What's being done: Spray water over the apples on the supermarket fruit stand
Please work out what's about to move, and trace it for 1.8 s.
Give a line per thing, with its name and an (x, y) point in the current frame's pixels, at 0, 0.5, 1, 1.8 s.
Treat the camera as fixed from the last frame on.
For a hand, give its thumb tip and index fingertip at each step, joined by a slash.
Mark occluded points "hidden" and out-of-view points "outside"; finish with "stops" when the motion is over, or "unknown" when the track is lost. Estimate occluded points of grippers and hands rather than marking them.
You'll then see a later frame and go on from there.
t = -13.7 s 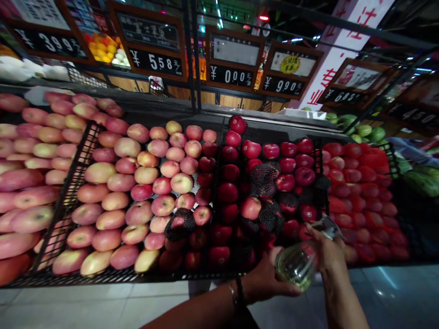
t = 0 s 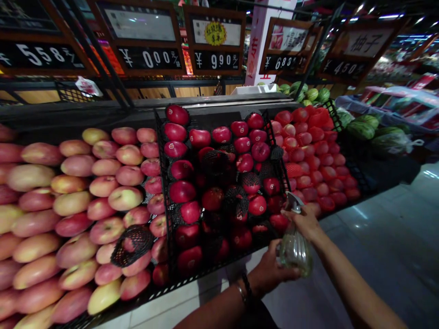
clear spray bottle: (295, 245) (300, 298) (288, 295) (232, 308)
left hand: (306, 278)/(289, 244) outside/(294, 302) outside/(277, 288) outside/(230, 305)

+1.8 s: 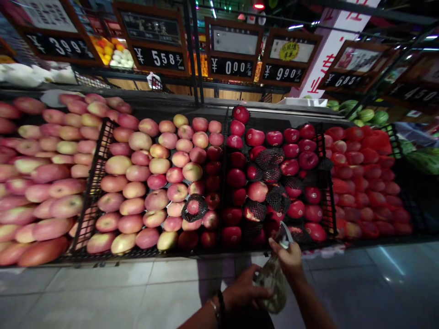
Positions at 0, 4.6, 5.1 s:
clear spray bottle: (273, 276) (191, 252) (201, 303)
left hand: (274, 296)/(267, 277) (204, 272)/(192, 253) outside/(201, 295)
right hand: (269, 238)/(270, 235) (175, 225)/(179, 219) (189, 265)/(191, 244)

